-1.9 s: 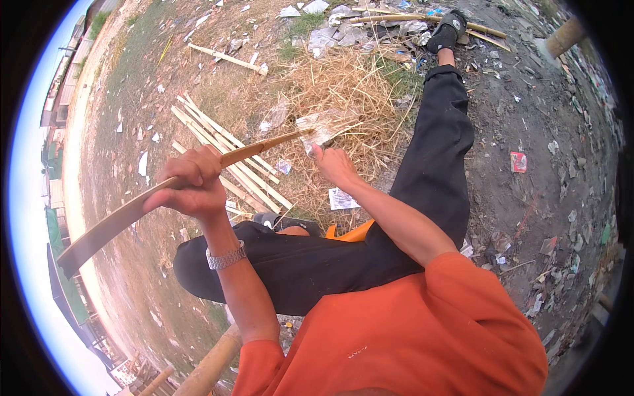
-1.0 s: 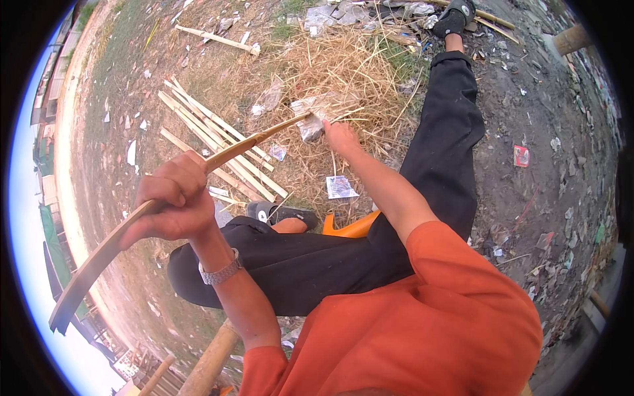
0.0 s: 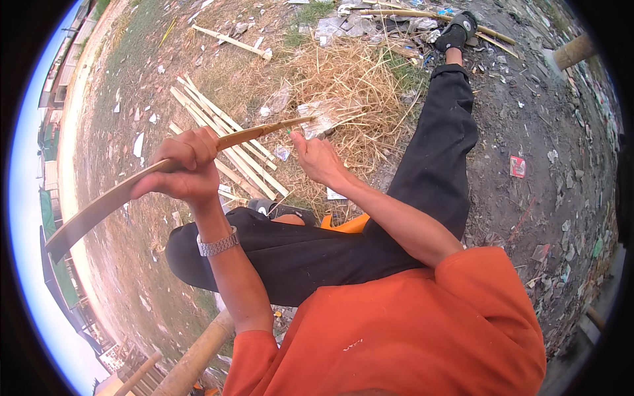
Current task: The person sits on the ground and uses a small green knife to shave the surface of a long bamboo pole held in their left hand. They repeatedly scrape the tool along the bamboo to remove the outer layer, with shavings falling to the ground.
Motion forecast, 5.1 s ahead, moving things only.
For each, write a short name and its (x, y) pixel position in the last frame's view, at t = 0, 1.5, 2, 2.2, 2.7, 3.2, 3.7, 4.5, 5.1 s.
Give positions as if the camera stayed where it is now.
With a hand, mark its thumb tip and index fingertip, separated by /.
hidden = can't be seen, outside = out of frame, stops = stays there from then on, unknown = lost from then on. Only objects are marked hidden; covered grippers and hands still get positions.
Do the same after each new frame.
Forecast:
long bamboo strip: (224, 143) (225, 141) (215, 145) (224, 145) (229, 147) (223, 144) (220, 142) (211, 144) (209, 146)
small green knife: (292, 132) (316, 126) (324, 119) (290, 133) (298, 133) (305, 129) (315, 121) (281, 126) (280, 130)
left hand: (128, 204)/(183, 167) (124, 208)/(179, 171) (121, 208)/(172, 175) (124, 214)/(179, 173) (131, 215)/(185, 172) (125, 214)/(177, 173) (120, 213)/(171, 171) (120, 203)/(171, 164) (120, 196)/(169, 162)
right hand: (297, 134)/(311, 162) (320, 127)/(328, 147) (325, 120)/(333, 142) (301, 132)/(315, 161) (302, 136)/(314, 163) (309, 131)/(318, 154) (316, 124)/(323, 144) (291, 123)/(308, 154) (287, 132)/(303, 160)

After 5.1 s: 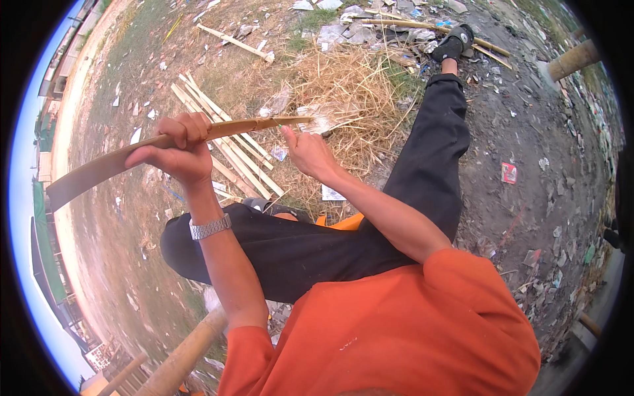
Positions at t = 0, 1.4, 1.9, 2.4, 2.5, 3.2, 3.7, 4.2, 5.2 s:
long bamboo strip: (218, 130) (227, 126) (229, 123) (223, 123) (223, 130) (237, 130) (228, 130) (238, 124) (223, 124)
small green knife: (282, 127) (315, 130) (321, 128) (326, 126) (312, 119) (298, 129) (302, 126) (299, 126) (292, 125)
left hand: (124, 170)/(177, 143) (127, 174)/(183, 145) (127, 173)/(184, 144) (123, 177)/(180, 148) (126, 185)/(184, 151) (136, 182)/(194, 150) (130, 180)/(188, 149) (132, 179)/(193, 148) (126, 173)/(181, 141)
right hand: (289, 129)/(302, 157) (316, 130)/(323, 149) (325, 126)/(331, 144) (326, 125)/(334, 142) (318, 119)/(326, 145) (301, 131)/(312, 161) (305, 129)/(316, 157) (319, 127)/(326, 149) (294, 128)/(307, 161)

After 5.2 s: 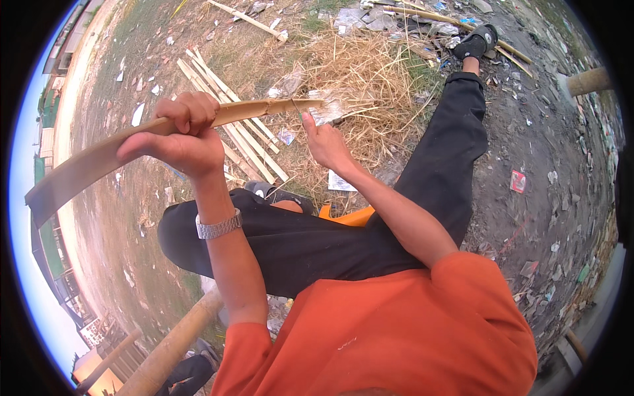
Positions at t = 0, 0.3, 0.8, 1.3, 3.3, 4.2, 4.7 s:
long bamboo strip: (227, 112) (227, 116) (235, 112) (234, 114) (192, 109) (288, 25) (196, 101)
small green knife: (302, 112) (301, 109) (307, 109) (309, 113) (330, 116) (316, 68) (299, 91)
left hand: (116, 170)/(179, 130) (119, 170)/(181, 132) (122, 164)/(185, 132) (124, 164)/(187, 130) (87, 156)/(145, 121) (229, 127)/(216, 102) (146, 77)/(175, 42)
right hand: (304, 115)/(316, 150) (305, 112)/(317, 146) (310, 114)/(320, 144) (317, 116)/(324, 143) (317, 127)/(332, 131) (291, 79)/(300, 75) (282, 109)/(292, 103)

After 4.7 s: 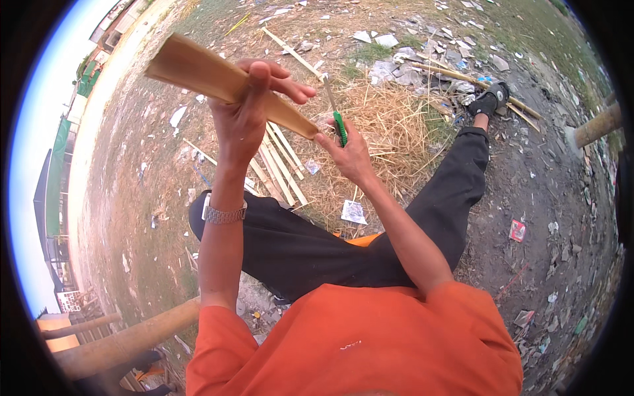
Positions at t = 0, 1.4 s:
long bamboo strip: (269, 106) (305, 143)
small green knife: (339, 123) (353, 162)
left hand: (269, 74)/(281, 61) (234, 149)/(251, 182)
right hand: (324, 133)/(331, 131) (359, 167)/(363, 180)

